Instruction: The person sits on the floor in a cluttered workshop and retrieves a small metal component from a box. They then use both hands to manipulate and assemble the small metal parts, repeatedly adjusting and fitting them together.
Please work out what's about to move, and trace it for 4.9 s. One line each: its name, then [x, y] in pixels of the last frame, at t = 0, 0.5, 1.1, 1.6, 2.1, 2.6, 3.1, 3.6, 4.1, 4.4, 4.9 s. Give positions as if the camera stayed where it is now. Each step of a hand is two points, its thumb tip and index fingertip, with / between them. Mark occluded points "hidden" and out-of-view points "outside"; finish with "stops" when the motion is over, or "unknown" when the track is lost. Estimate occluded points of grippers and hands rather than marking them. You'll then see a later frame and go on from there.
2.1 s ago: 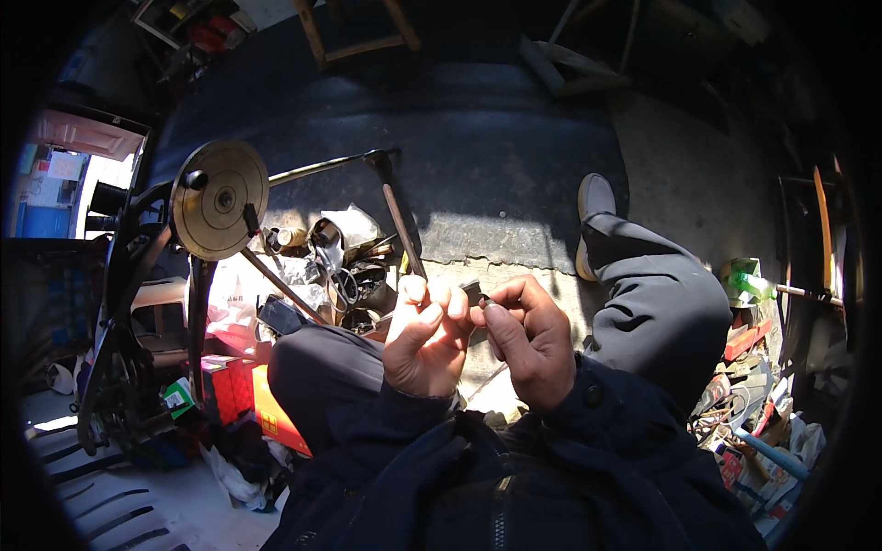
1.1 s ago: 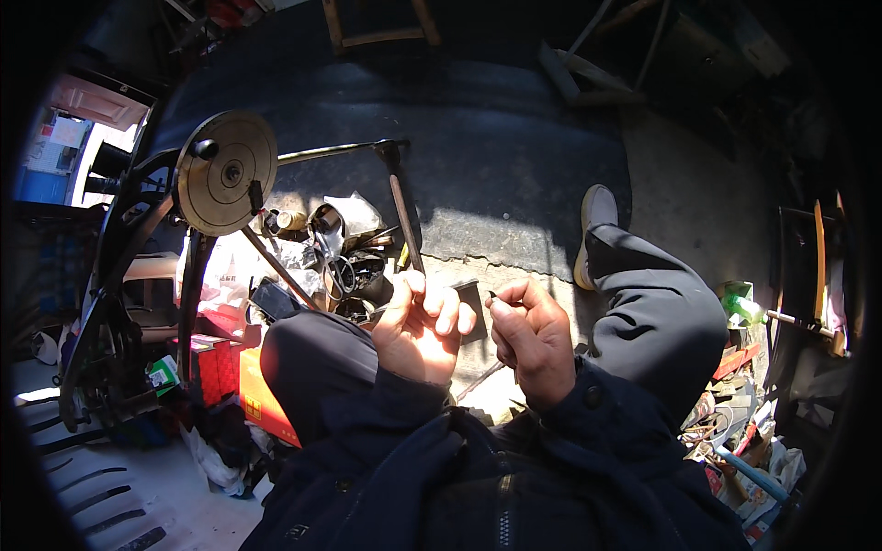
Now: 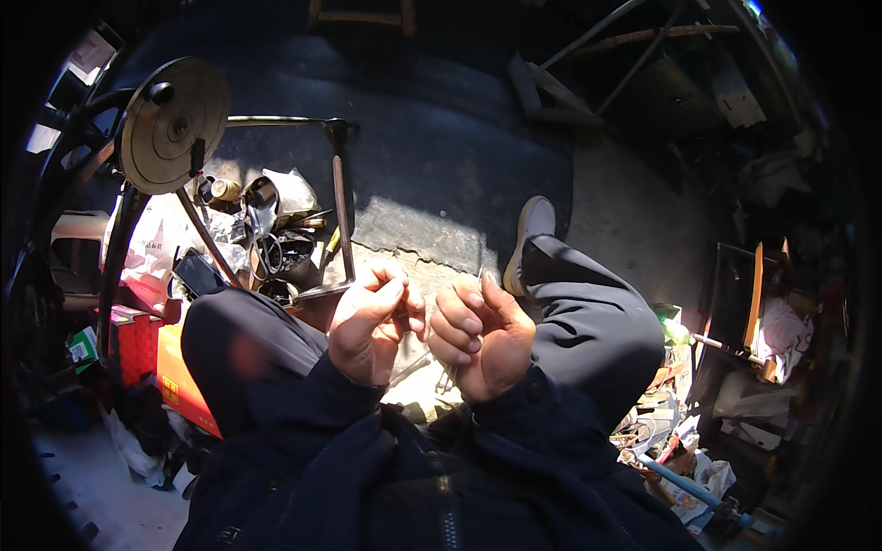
thin flat metal lever: [481, 280] [496, 275] [500, 282] [498, 287] [488, 297] [471, 300] [456, 302] [455, 291] [461, 299] [458, 296] [445, 300]
metal nail clipper body: [448, 377] [447, 361] [450, 366] [462, 333] [464, 336] [467, 337] [466, 334] [465, 331] hidden hidden hidden
small metal pin: [407, 282] [415, 286] [424, 290] hidden hidden hidden hidden hidden hidden hidden hidden
left hand: [393, 284]/[400, 283] [402, 286]/[410, 286] [409, 292]/[417, 291] [451, 306]/[455, 286] [452, 310]/[459, 288] [449, 307]/[456, 315] [437, 307]/[434, 297] [440, 310]/[448, 301] [447, 315]/[462, 321] [447, 313]/[462, 308] [425, 299]/[448, 325]
right hand: [487, 274]/[482, 309] [479, 278]/[473, 271] [485, 275]/[471, 272] [470, 278]/[456, 279] [460, 284]/[456, 283] [511, 261]/[494, 266] [524, 263]/[514, 275] [459, 294]/[472, 280] [485, 292]/[477, 281] [480, 295]/[475, 283] [466, 297]/[463, 285]

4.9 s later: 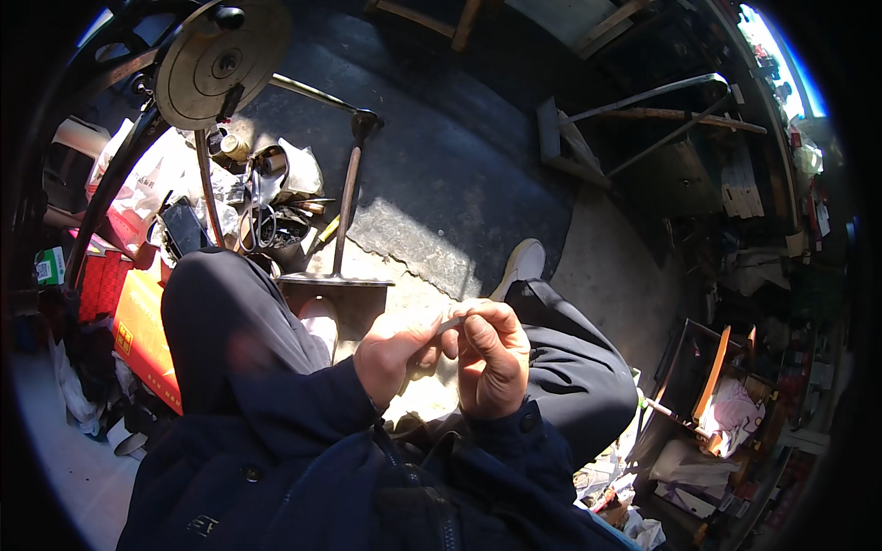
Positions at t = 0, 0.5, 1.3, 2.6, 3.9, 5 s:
left hand: [433, 317]/[447, 347] [445, 325]/[453, 344] [454, 333]/[463, 339] [443, 334]/[453, 337] [436, 336]/[448, 337] [445, 334]/[456, 337]
right hand: [474, 324]/[474, 313] [482, 316]/[470, 308] [475, 320]/[476, 310] [458, 327]/[463, 318] [456, 329]/[458, 318] [464, 325]/[469, 317]

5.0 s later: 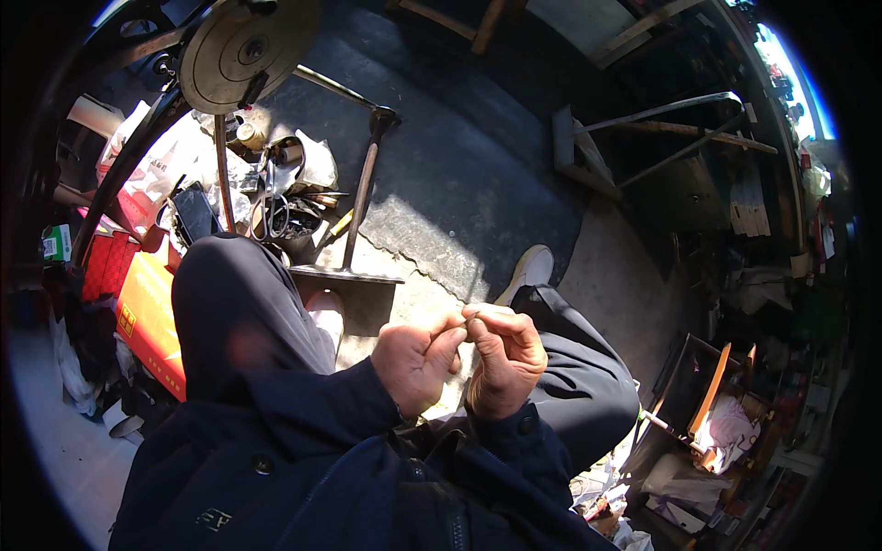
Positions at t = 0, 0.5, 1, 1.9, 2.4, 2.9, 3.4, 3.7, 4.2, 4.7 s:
thin flat metal lever: [464, 322] [455, 322] [466, 319] [454, 305] [434, 306] hidden hidden hidden hidden hidden
metal nail clipper body: hidden hidden hidden hidden [443, 370] [457, 339] [472, 305] [438, 321] [415, 315] [398, 292]
left hand: [457, 334]/[467, 337] [447, 333]/[458, 330] [455, 332]/[466, 337] [445, 314]/[455, 327] [431, 315]/[439, 325] [416, 308]/[424, 274] [447, 310]/[465, 283] [444, 310]/[459, 278] [419, 299]/[453, 281] [400, 294]/[411, 268]
right hand: [476, 326]/[481, 318] [466, 329]/[470, 321] [476, 326]/[481, 317] [506, 330]/[490, 327] [491, 308]/[461, 315] [465, 318]/[466, 316] [505, 316]/[491, 316] [464, 333]/[454, 329] [421, 335]/[423, 318] [413, 320]/[416, 310]

